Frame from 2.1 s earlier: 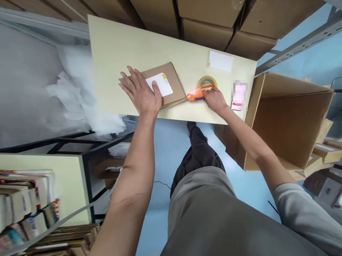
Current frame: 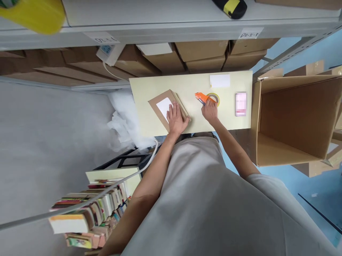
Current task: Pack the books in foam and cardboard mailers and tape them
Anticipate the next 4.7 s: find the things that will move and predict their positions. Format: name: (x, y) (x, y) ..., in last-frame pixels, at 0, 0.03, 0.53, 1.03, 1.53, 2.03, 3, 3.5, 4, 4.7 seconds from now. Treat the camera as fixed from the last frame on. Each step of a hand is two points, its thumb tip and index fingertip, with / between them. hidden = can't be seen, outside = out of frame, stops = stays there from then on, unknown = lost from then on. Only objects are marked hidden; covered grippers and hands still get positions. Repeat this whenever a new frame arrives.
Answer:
small cardboard mailer: (168, 109) (168, 109) (167, 108) (165, 107) (169, 112) (176, 108) (176, 114) (178, 114) (175, 112) (174, 111)
left hand: (187, 117)/(178, 103) (186, 116)/(178, 103) (185, 117)/(177, 104) (182, 117)/(179, 103) (179, 95)/(173, 84) (155, 106)/(157, 106) (161, 112)/(163, 111) (165, 115)/(159, 111) (166, 117)/(165, 113) (173, 125)/(157, 113)
right hand: (205, 105)/(207, 100) (205, 106)/(207, 100) (186, 119)/(185, 117) (181, 112)/(181, 111) (191, 119)/(187, 123) (195, 114)/(193, 114) (189, 112)/(196, 109) (189, 112)/(197, 109) unknown

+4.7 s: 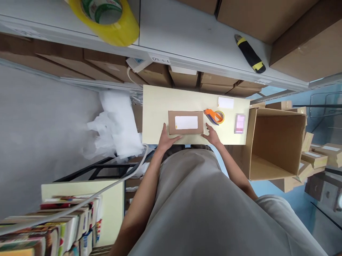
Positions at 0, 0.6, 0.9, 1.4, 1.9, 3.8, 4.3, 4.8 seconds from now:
orange tape dispenser: (214, 116) (214, 115) (217, 99) (187, 31) (190, 35) stops
white shipping label: (226, 102) (226, 102) (226, 102) (226, 102) (226, 102) (221, 104) (225, 103) (233, 104)
left hand: (182, 135)/(167, 122) (201, 124)/(198, 115) (214, 111)/(212, 108) (202, 75)/(195, 66) (207, 107)/(207, 104) unknown
right hand: (201, 134)/(204, 123) (213, 122)/(212, 118) (216, 110)/(217, 105) (188, 42)/(186, 29) (220, 85)/(214, 76) (227, 109)/(227, 107) (229, 106)/(229, 105) (240, 100)/(239, 101)

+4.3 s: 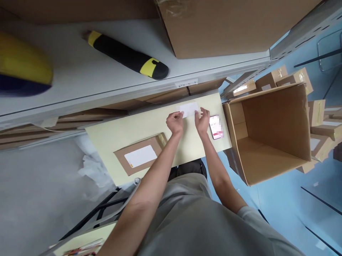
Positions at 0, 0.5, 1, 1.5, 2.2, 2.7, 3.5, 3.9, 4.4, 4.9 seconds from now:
white shipping label: (189, 110) (198, 107) (204, 106) (205, 109) (218, 110) (181, 126) (112, 191) (68, 204) (82, 191) (80, 197)
left hand: (181, 112)/(181, 113) (195, 120)/(197, 107) (197, 118)/(197, 104) (198, 120)/(199, 107) (196, 125)/(199, 109) (181, 143)/(187, 136) (89, 191)/(111, 190) (75, 219)/(96, 211) (94, 222)/(104, 208) (96, 217)/(105, 209)
right hand: (195, 111)/(198, 107) (204, 99)/(205, 101) (212, 100)/(211, 104) (214, 106)/(213, 110) (227, 110)/(223, 112) (180, 139)/(177, 135) (122, 193)/(128, 180) (101, 213)/(109, 195) (107, 207)/(113, 192) (103, 209)/(115, 192)

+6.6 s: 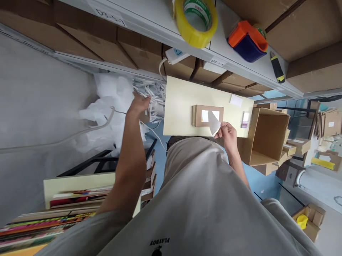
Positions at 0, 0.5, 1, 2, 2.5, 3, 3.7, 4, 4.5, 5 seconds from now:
white shipping label: (214, 123) (220, 121) (217, 115) (224, 126) (216, 124) (213, 112) (209, 115) stops
right hand: (220, 123)/(221, 126) (224, 120)/(223, 124) (215, 131)/(214, 132) (236, 131)/(234, 132) (227, 127)/(227, 129) (221, 112)/(223, 114) (217, 117)/(219, 118) stops

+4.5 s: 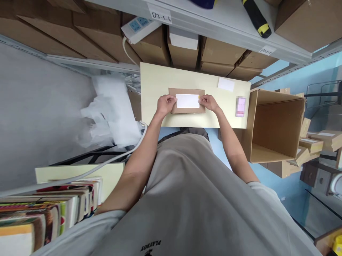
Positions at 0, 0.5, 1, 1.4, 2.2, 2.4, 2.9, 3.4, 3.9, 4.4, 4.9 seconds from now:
small cardboard mailer: (187, 101) (187, 101) (187, 101) (187, 101) (187, 101) (187, 101) (187, 101) (187, 101) (187, 101) (187, 102) (207, 118)
white shipping label: (188, 101) (188, 101) (188, 101) (188, 101) (189, 101) (187, 101) (187, 101) (187, 101) (187, 101) (188, 101) (211, 109)
left hand: (176, 100)/(176, 101) (175, 99)/(176, 101) (175, 100)/(176, 101) (178, 102)/(176, 101) (176, 95)/(174, 95) (182, 100)/(182, 92) (181, 105)/(184, 96) (179, 107)/(185, 98) (181, 106)/(186, 98) (175, 119)/(166, 103) (193, 122)/(185, 110)
right hand: (196, 102)/(201, 103) (196, 101)/(201, 103) (199, 102)/(201, 103) (196, 106)/(200, 102) (199, 93)/(200, 97) (193, 99)/(192, 94) (190, 104)/(194, 95) (191, 107)/(193, 98) (195, 114)/(192, 102) (203, 115)/(208, 108) (225, 125)/(226, 121)

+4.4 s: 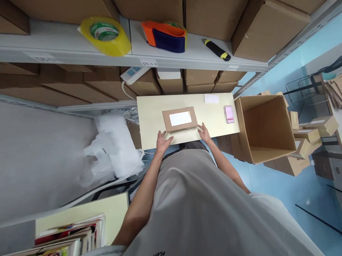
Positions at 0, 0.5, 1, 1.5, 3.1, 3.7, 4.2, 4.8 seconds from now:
small cardboard mailer: (181, 119) (200, 129) (222, 129) (257, 130) (229, 117) hidden hidden hidden
white shipping label: (181, 118) (202, 120) (229, 119) (270, 125) hidden hidden hidden hidden
left hand: (172, 136)/(162, 124) (188, 134)/(179, 126) (217, 129)/(212, 122) (273, 135)/(274, 127) (247, 118)/(248, 116) (245, 130)/(242, 133) (140, 238)/(144, 224) outside
right hand: (197, 127)/(200, 121) (217, 131)/(218, 128) (244, 135)/(241, 134) (275, 139)/(267, 139) (232, 120)/(228, 122) (260, 115)/(253, 115) (155, 192)/(153, 181) outside

